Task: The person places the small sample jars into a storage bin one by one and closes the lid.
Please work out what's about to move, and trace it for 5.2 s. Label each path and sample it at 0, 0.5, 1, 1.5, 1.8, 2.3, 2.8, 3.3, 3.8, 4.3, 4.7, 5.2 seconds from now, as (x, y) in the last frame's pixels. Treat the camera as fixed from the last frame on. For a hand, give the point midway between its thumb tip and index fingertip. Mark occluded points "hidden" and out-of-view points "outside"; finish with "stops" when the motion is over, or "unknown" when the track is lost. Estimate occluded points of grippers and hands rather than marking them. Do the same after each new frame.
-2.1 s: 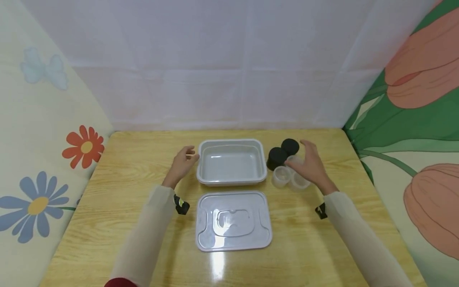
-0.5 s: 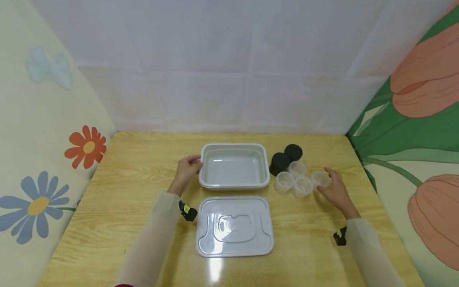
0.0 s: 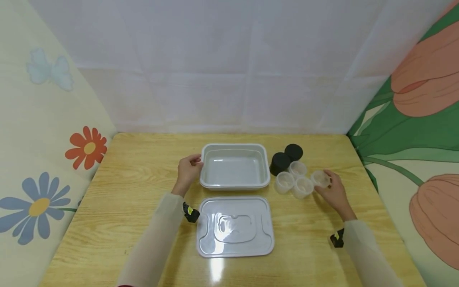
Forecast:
small clear plastic jar: (320, 179) (320, 180) (323, 177) (326, 173) (328, 169) (323, 166) (313, 162) (303, 161) (294, 161) (277, 159) (262, 157) (243, 155)
right hand: (313, 178) (313, 179) (316, 176) (320, 171) (321, 168) (316, 163) (306, 159) (296, 158) (286, 158) (269, 156) (254, 154) (234, 154)

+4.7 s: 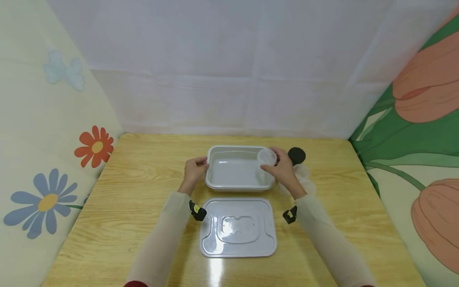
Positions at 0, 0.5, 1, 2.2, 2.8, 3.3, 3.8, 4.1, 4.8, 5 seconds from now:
small clear plastic jar: (266, 159) (247, 157) (234, 156) (219, 160) stops
right hand: (258, 156) (238, 156) (224, 155) (211, 160) (213, 159) (219, 157) (230, 156) (238, 159) (265, 168) (273, 171)

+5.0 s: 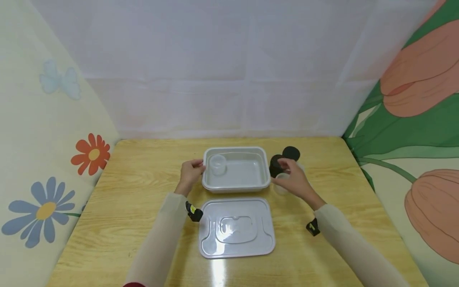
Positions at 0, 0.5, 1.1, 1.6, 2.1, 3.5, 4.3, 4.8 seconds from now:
small clear plastic jar: (301, 187) (301, 187) (301, 187) (303, 187) (304, 187) (308, 181) (292, 173) (275, 168)
right hand: (268, 170) (285, 174) (292, 180) (294, 180) (294, 184) (299, 178) (282, 171) (263, 168)

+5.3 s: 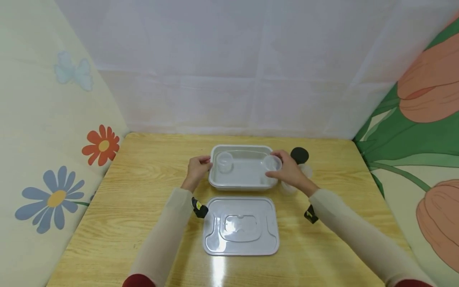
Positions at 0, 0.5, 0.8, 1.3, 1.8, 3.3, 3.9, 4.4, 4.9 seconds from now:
small clear plastic jar: (271, 165) (262, 162) (254, 165) (241, 170) (233, 171) (225, 172) stops
right hand: (261, 164) (250, 162) (242, 165) (229, 170) (222, 172) (213, 174) (212, 175) (214, 173) (224, 168)

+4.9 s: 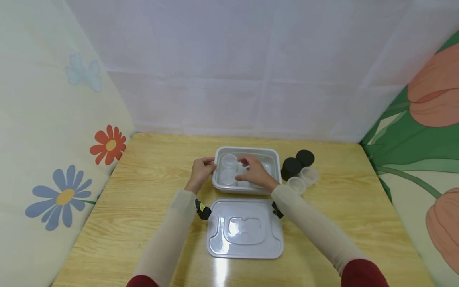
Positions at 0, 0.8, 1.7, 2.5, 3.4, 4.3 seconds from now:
right hand: (229, 169) (250, 165) (272, 167) (287, 176) (288, 181) (284, 186)

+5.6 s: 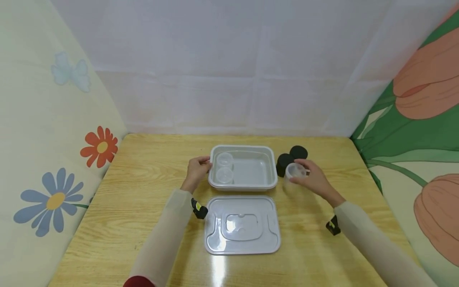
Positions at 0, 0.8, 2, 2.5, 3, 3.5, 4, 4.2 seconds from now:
small clear plastic jar: (295, 173) (280, 161) (251, 157) (244, 160) (242, 162) stops
right hand: (285, 169) (269, 159) (240, 156) (234, 158) (231, 160) (233, 159) (244, 156) (251, 155)

